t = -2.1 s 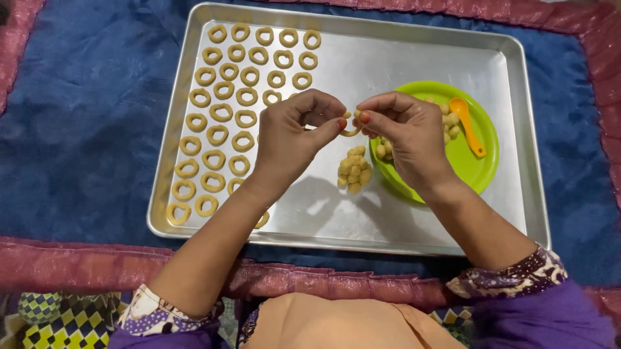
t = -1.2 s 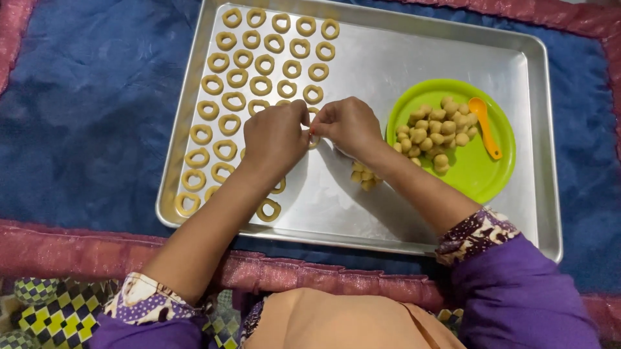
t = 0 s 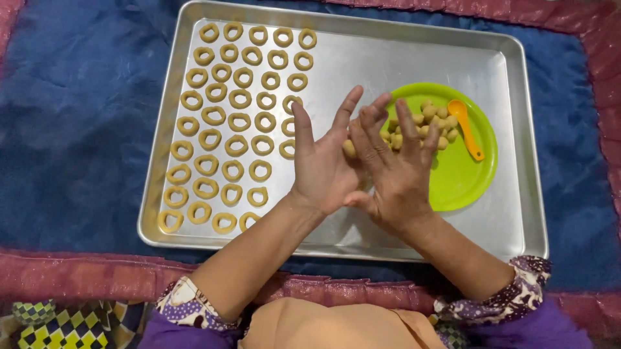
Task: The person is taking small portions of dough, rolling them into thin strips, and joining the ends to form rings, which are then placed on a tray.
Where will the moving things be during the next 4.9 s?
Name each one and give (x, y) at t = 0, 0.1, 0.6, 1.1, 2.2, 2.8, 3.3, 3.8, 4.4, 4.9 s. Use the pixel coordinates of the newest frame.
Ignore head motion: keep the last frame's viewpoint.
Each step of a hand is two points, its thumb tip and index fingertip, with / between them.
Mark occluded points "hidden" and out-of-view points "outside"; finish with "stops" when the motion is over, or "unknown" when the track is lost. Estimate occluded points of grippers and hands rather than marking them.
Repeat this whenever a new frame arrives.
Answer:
piece of yellow dough: (349, 148) hidden hidden hidden (346, 166) (341, 159) (328, 155) hidden hidden (372, 151)
left hand: (289, 107)/(363, 87) (280, 109)/(356, 83) (273, 112)/(349, 91) (275, 118)/(358, 88) (280, 109)/(365, 93) (281, 107)/(366, 94) (282, 108)/(366, 94) (283, 109)/(368, 95) (288, 106)/(368, 94) (338, 115)/(393, 115)
right hand: (341, 199)/(350, 123) (320, 245)/(317, 171) (316, 252)/(314, 180) (316, 231)/(324, 160) (335, 203)/(354, 123) (325, 209)/(341, 132) (319, 220)/(328, 144) (319, 238)/(317, 162) (316, 237)/(312, 170) (366, 152)/(370, 144)

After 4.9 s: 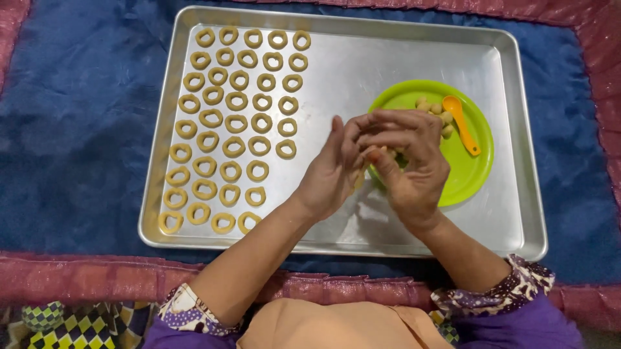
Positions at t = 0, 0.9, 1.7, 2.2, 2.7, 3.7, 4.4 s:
piece of yellow dough: (367, 155) (337, 141) (288, 157) (286, 171) (275, 174) stops
left hand: (334, 117)/(389, 116) (330, 120)/(324, 111) (285, 152)/(288, 139) (280, 159)/(283, 155) (291, 118)/(291, 103) (339, 120)/(339, 106) (339, 122)/(341, 107)
right hand: (362, 154)/(367, 146) (367, 149)/(363, 136) (298, 150)/(301, 142) (294, 161)/(296, 160) (340, 171)/(334, 173) (349, 172)/(355, 171) (361, 164)/(353, 166)

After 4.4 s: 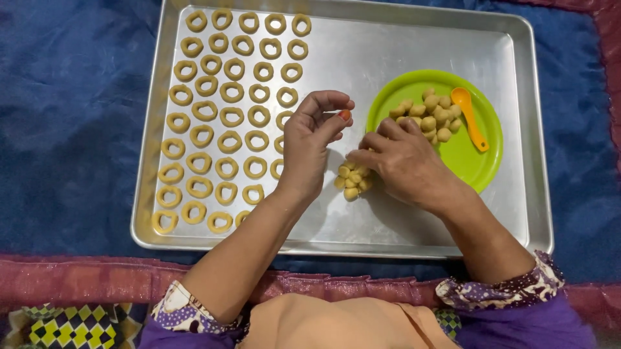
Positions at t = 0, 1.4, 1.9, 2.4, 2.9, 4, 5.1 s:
piece of yellow dough: hidden (340, 153) (337, 155) (327, 154) hidden (343, 158) (350, 166)
left hand: (343, 115)/(346, 100) (273, 103)/(365, 74) (272, 103)/(361, 79) (273, 100)/(358, 82) (274, 103)/(361, 82) (279, 100)/(371, 83) (281, 100)/(376, 86)
right hand: (365, 158)/(357, 161) (322, 212)/(336, 134) (320, 209)/(337, 133) (317, 217)/(327, 142) (319, 243)/(316, 162) (331, 210)/(343, 127) (334, 211)/(343, 127)

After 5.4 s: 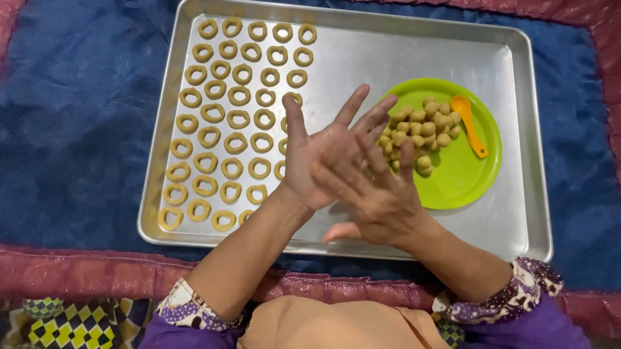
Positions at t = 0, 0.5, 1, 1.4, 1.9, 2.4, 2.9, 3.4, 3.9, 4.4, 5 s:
piece of yellow dough: (354, 163) (364, 156) (376, 147) (369, 121) (370, 135) (351, 147) (295, 163) (278, 180) (280, 176) (283, 171) (283, 171)
left hand: (283, 99)/(368, 87) (285, 100)/(371, 85) (355, 120)/(387, 131) (364, 113)/(369, 104) (354, 129)/(347, 115) (337, 144)/(337, 134) (296, 171)/(295, 160) (277, 179)/(275, 181) (299, 162)/(302, 153) (371, 260)/(372, 237) (387, 242)/(378, 243)
right hand: (318, 235)/(312, 166) (317, 225)/(321, 150) (379, 139)/(380, 131) (361, 154)/(368, 123) (389, 136)/(386, 124) (351, 143)/(356, 130) (307, 165)/(309, 157) (294, 176)/(293, 175) (319, 233)/(335, 223) (492, 116)/(492, 114) (511, 115)/(537, 118)

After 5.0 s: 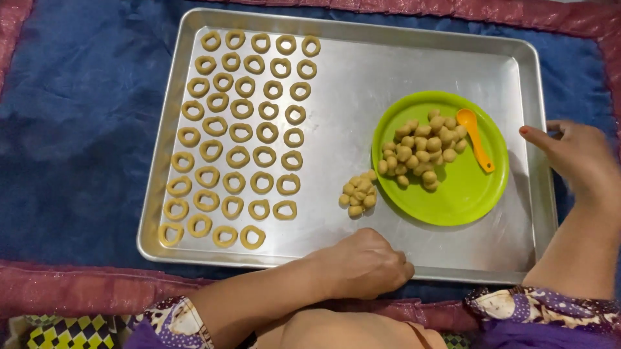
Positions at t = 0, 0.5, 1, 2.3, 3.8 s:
metal baking tray: (351, 143) (341, 145) (316, 148) (333, 168) (333, 168)
left hand: (395, 273)/(386, 273) (382, 282)/(377, 281) (376, 288)/(375, 282) (332, 170)/(338, 151) (271, 152)/(358, 124)
right hand: (525, 133)/(554, 136) (530, 139)/(533, 130) (513, 159)/(525, 135) (349, 190)/(363, 186) (317, 299)/(317, 221)

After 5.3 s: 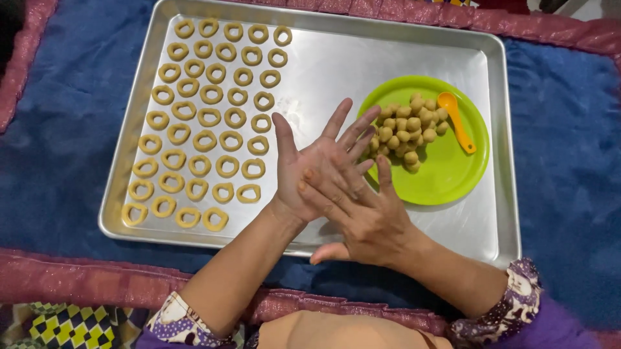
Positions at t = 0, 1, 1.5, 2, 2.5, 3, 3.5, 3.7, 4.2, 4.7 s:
piece of yellow dough: hidden (314, 158) (311, 157) (308, 168) (320, 171) (333, 175) (374, 140) (361, 131) (352, 137) (361, 150)
left hand: (274, 114)/(349, 98) (266, 113)/(351, 94) (264, 112)/(352, 92) (267, 113)/(351, 92) (269, 111)/(354, 92) (276, 113)/(367, 99) (364, 148)/(368, 144) (357, 129)/(359, 121) (338, 119)/(334, 113) (353, 143)/(355, 135)
right hand: (304, 255)/(300, 183) (308, 223)/(316, 148) (309, 227)/(310, 153) (309, 239)/(305, 168) (306, 235)/(307, 165) (333, 209)/(335, 131) (378, 142)/(369, 132) (366, 148)/(367, 122) (382, 141)/(375, 128) (377, 134)/(375, 130)

